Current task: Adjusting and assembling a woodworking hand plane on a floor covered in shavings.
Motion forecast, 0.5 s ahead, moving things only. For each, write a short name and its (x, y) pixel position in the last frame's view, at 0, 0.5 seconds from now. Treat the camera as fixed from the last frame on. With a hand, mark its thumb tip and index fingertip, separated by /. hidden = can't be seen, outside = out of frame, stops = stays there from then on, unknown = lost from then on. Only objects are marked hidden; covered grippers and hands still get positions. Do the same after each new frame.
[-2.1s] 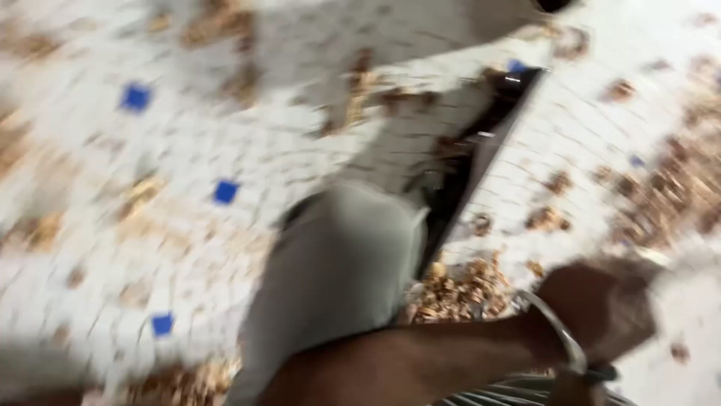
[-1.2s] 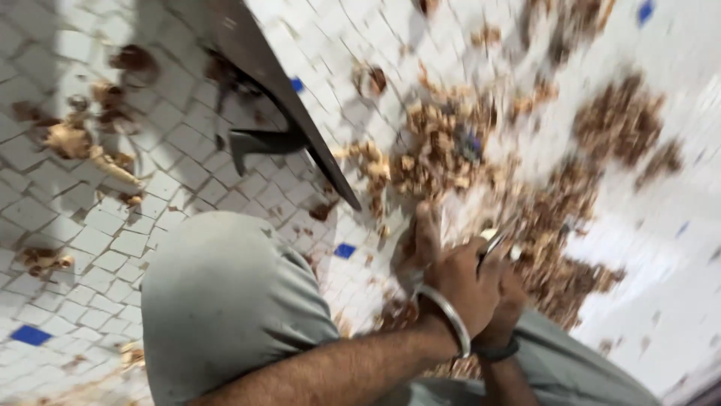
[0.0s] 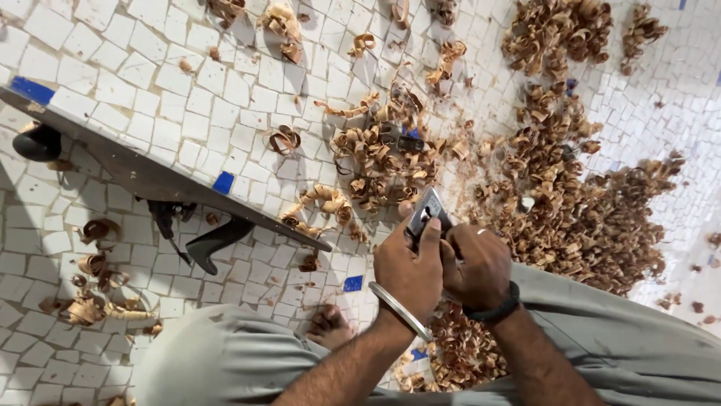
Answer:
slotted steel plane blade with chip breaker: (429, 220) (481, 229)
left hand: (431, 223)/(434, 235) (480, 235)/(478, 224)

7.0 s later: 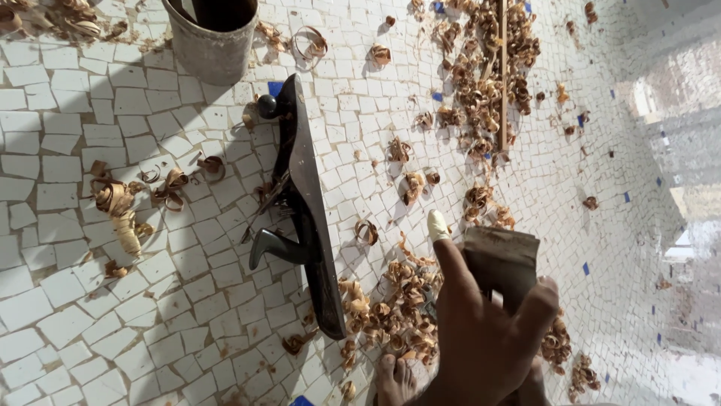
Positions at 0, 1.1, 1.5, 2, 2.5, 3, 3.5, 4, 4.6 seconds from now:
slotted steel plane blade with chip breaker: (499, 276) (388, 298) (380, 300) (385, 313) (378, 321) stops
metal lever cap with keyhole: hidden (426, 307) (433, 314) (415, 321) (409, 329) (396, 329) (397, 336) (388, 339) (399, 335)
left hand: (544, 284)/(481, 248) (389, 288)/(390, 291) (385, 295)/(387, 309) (389, 311)/(388, 325) (380, 320)/(377, 330) (376, 321)/(374, 327) stops
right hand: outside/(442, 373) (426, 321)/(431, 318) (451, 321)/(449, 318) (424, 332)/(423, 321) (417, 344)/(415, 312) (407, 344)/(400, 315) (406, 333)/(407, 339) (399, 336)/(414, 352) (405, 342)/(401, 331)

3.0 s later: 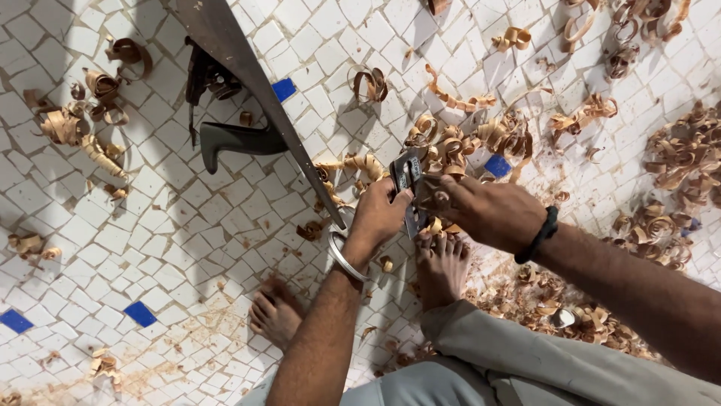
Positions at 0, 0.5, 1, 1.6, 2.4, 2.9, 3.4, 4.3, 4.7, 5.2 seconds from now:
slotted steel plane blade with chip breaker: (408, 194) (408, 192) (407, 194) (405, 191) (406, 189) (404, 192) (407, 194) (470, 216) (462, 208) (454, 204)
left hand: (407, 194)/(409, 199) (407, 191)/(408, 200) (405, 193)/(403, 199) (402, 190)/(402, 201) (401, 193)/(402, 202) (401, 194)/(401, 201) (401, 194)/(400, 202) (474, 260)/(480, 194) (482, 250)/(438, 160) (463, 237)/(431, 170)
right hand: (447, 216)/(442, 183) (449, 203)/(457, 208) (442, 207)/(464, 222) (438, 217)/(440, 203) (443, 209)/(451, 198) (437, 214)/(444, 202) (439, 212)/(453, 221) (486, 187)/(455, 202) (458, 194)/(437, 200) (435, 204)/(431, 201)

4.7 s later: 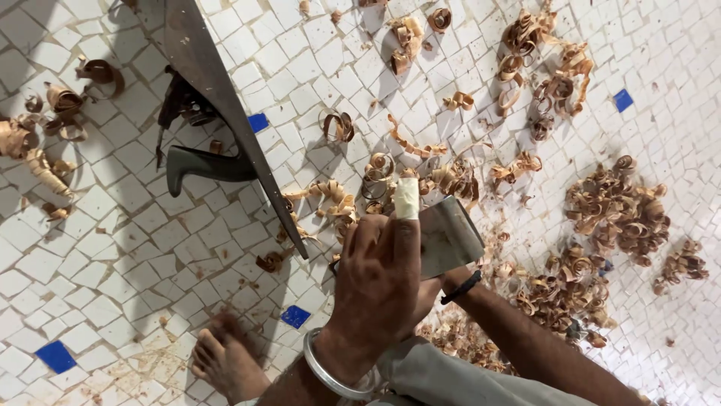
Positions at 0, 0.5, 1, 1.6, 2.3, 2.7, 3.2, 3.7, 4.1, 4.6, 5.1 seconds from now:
slotted steel plane blade with chip breaker: (428, 242) (421, 238) (400, 220) (370, 218) (365, 214) (382, 222) (381, 218) (390, 217) (393, 225) (402, 210) (374, 205)
left hand: (445, 281)/(409, 199) (428, 269)/(402, 207) (421, 243)/(381, 190) (388, 201)/(386, 191) (367, 187)/(388, 186) (381, 201)/(395, 220) (373, 194)/(405, 215) (380, 205)/(403, 236) (385, 213)/(405, 230) (398, 216)/(405, 213) (357, 198)/(390, 221)
right hand: (422, 230)/(403, 234) (401, 238)/(397, 235) (414, 242)/(416, 256) (420, 240)/(419, 253) (418, 246)/(419, 250) (415, 238)/(425, 232) (417, 241)/(429, 241) (414, 250)/(422, 243) (413, 253)/(421, 252) (409, 254)/(414, 255) (412, 246)/(421, 243)

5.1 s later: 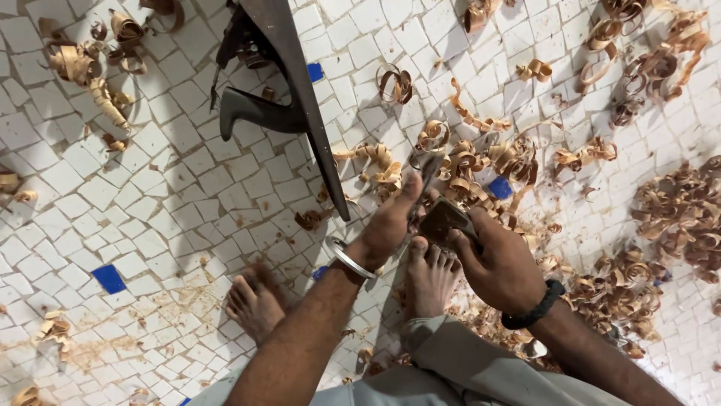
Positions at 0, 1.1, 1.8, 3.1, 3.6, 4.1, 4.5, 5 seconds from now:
black metal hand plane body: (276, 45) (276, 45) (276, 45) (433, 236) (414, 216) (423, 212) (423, 212) (436, 199)
slotted steel plane blade with chip breaker: (424, 186) (431, 201) (401, 180) (253, 289) (353, 287) (539, 243) (536, 222) (500, 191)
metal lever cap with keyhole: (447, 224) (441, 235) (497, 226) (534, 228) stops
left hand: (408, 176)/(436, 205) (425, 200)/(447, 215) (392, 184)/(425, 194) (275, 301)/(280, 274) (374, 293)/(385, 275) (534, 236)/(577, 205) (444, 184)/(466, 158) (411, 169)/(371, 185)
right hand: (456, 234)/(465, 234) (450, 243)/(455, 241) (496, 231)/(516, 207) (454, 302)/(454, 288) (458, 319)/(461, 259) (581, 263)/(522, 241) (536, 253)/(520, 206) (515, 210)/(505, 196)

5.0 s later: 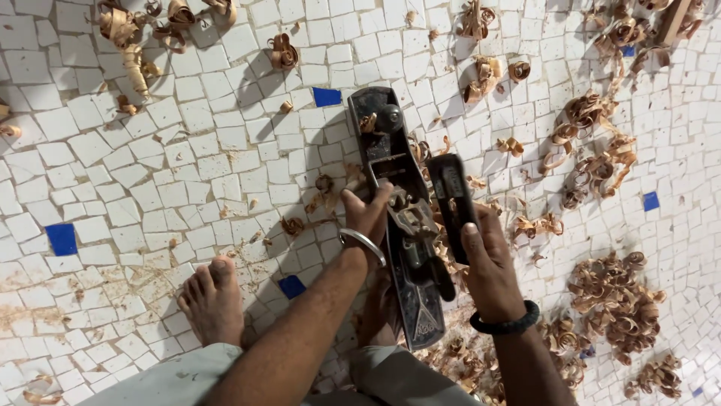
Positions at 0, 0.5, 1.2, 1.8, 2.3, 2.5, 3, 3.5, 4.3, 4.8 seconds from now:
black metal hand plane body: (400, 212) (403, 194) (409, 191) (412, 193) (402, 192) (394, 191) (371, 200) (383, 195) (491, 218) (665, 188)
slotted steel plane blade with chip breaker: (454, 210) (455, 218) (429, 219) (428, 231) (423, 230) (419, 228) (400, 228) (409, 230) (488, 277) hidden
left hand: (383, 182)/(343, 192) (398, 203)/(380, 183) (388, 199)/(390, 192) (413, 214)/(395, 196) (406, 210)/(399, 204) (400, 207)/(388, 206) (380, 209)/(370, 204) (383, 205)/(378, 215) (473, 238)/(420, 172) (578, 249)/(522, 171)
right hand: (464, 226)/(457, 215) (462, 239)/(464, 228) (410, 263)/(463, 215) (409, 268)/(453, 217) (411, 266)/(452, 229) (411, 272)/(449, 225) (394, 263)/(429, 223) (399, 267)/(441, 236) (451, 286)/(521, 219) (582, 254)/(567, 198)

